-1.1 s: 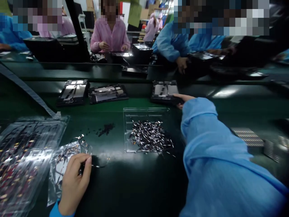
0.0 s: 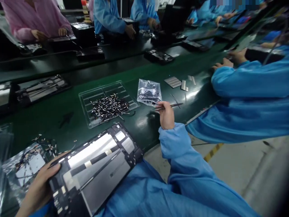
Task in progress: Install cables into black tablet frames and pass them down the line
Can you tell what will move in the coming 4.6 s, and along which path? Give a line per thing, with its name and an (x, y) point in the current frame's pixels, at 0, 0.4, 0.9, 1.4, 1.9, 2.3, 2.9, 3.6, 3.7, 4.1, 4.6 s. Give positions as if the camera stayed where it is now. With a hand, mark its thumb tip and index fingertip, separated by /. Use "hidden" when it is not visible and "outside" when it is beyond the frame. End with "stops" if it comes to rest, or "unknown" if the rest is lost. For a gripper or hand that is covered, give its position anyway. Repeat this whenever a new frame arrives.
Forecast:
black tablet frame: (95, 169) (103, 165) (105, 163) (106, 163) (104, 165) (99, 166) (99, 166) (98, 166) (99, 166) (102, 169) (103, 172)
black tweezers: (169, 106) (159, 102) (157, 101) (156, 100) (138, 108) (100, 128) (100, 128) (109, 133) (111, 131) stops
left hand: (61, 158)/(69, 154) (69, 156)/(67, 150) (79, 153)/(79, 151) (80, 153)/(80, 150) (85, 150)/(86, 142) (98, 147)/(95, 144) (95, 147)/(93, 145) (61, 161)/(59, 158) (54, 165)/(53, 161) outside outside
right hand: (164, 100)/(158, 105) (148, 101)/(152, 101) (148, 99)/(151, 100) (149, 99)/(151, 100) (128, 108)/(131, 110) (91, 132)/(98, 133) (92, 129)/(98, 132) (99, 139)/(101, 139) (99, 138)/(102, 138) (98, 137)/(105, 136) (98, 139)/(105, 136)

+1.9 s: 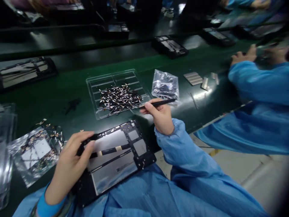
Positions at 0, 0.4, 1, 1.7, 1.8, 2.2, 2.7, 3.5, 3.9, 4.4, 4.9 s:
black tablet frame: (113, 160) (109, 161) (109, 161) (107, 161) (108, 161) (111, 164) (111, 167) (111, 163) stops
black tweezers: (157, 104) (113, 122) (112, 122) (121, 127) (123, 125) (123, 124) (122, 125) (127, 124) (102, 144) (97, 164) (107, 154)
thin black flex cable: hidden hidden hidden hidden hidden hidden hidden outside (69, 154) (93, 131) (88, 134)
left hand: (93, 143)/(95, 135) (108, 142)/(104, 138) (105, 142)/(102, 138) (68, 152)/(65, 147) (61, 155)/(58, 150) outside outside outside (70, 150)/(69, 141) (94, 145)/(97, 141) (88, 145)/(93, 141)
right hand: (145, 103)/(146, 104) (103, 126)/(109, 127) (103, 122)/(109, 125) (108, 132)/(110, 133) (109, 132)/(111, 131) (108, 131)/(114, 130) (108, 132)/(114, 129) (114, 129)/(115, 134) (92, 150)/(87, 143) (94, 147)/(91, 145) (95, 147)/(93, 146)

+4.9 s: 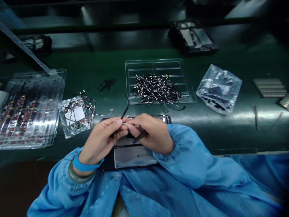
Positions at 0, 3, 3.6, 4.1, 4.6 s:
black tweezers: (140, 136) (139, 137) (136, 135) (149, 139) (149, 139)
thin black flex cable: (125, 111) (132, 121) (141, 119) (143, 118) (143, 118)
right hand: (130, 125)/(126, 124) (145, 125)/(138, 123) (150, 129)/(143, 125) (154, 128)/(148, 124) (154, 128)/(148, 124)

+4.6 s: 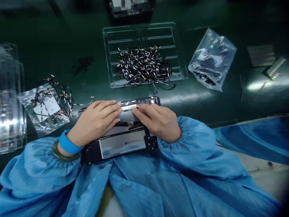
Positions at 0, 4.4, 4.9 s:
black tablet frame: (121, 130) (77, 89) (138, 125)
black tweezers: (135, 126) (184, 114) (201, 89)
left hand: (117, 119)/(123, 112) (117, 105)/(103, 116) (99, 93)/(94, 108)
right hand: (140, 113)/(134, 110) (166, 112)/(156, 111) unknown

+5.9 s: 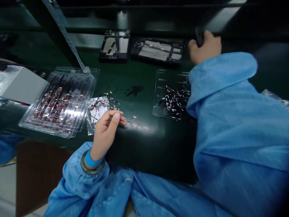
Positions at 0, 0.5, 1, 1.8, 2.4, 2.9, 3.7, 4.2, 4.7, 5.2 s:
black tweezers: (199, 37) (145, 112) (130, 117) (138, 89) (137, 103) (140, 106) (142, 114) (141, 119) (139, 119) (137, 124)
left hand: (118, 114)/(122, 114) (124, 119)/(127, 121) (110, 132)/(113, 133) (103, 130)/(103, 123) (131, 136)/(134, 127) (137, 137)/(137, 126) stops
right hand: (184, 42)/(186, 47) (125, 124)/(129, 121) (114, 129)/(123, 128) (135, 94)/(135, 94) (136, 106)/(137, 107) (139, 108)/(135, 105) (143, 111)/(141, 110) (139, 113)/(138, 111) (138, 113)/(139, 113) (136, 114)/(135, 115)

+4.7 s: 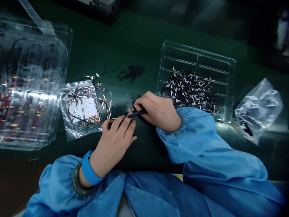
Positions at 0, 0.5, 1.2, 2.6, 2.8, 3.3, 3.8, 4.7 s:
black tweezers: (137, 114) (134, 121) (135, 127) (132, 103) (137, 95) (139, 97) (136, 102) (139, 102)
thin cable with gold connector: hidden hidden hidden (118, 105) (121, 106) (123, 103) (124, 106) (127, 104)
left hand: (133, 135)/(135, 122) (132, 135)/(135, 122) (132, 135)/(135, 123) (117, 123)/(129, 117) (116, 123)/(129, 118) (133, 120)/(136, 105) (133, 123)/(135, 112) (131, 124)/(135, 113)
right hand: (136, 106)/(136, 106) (134, 109)/(131, 109) (139, 118)/(129, 108) (134, 99)/(134, 97) (141, 93)/(137, 91) (140, 95)/(137, 94) stops

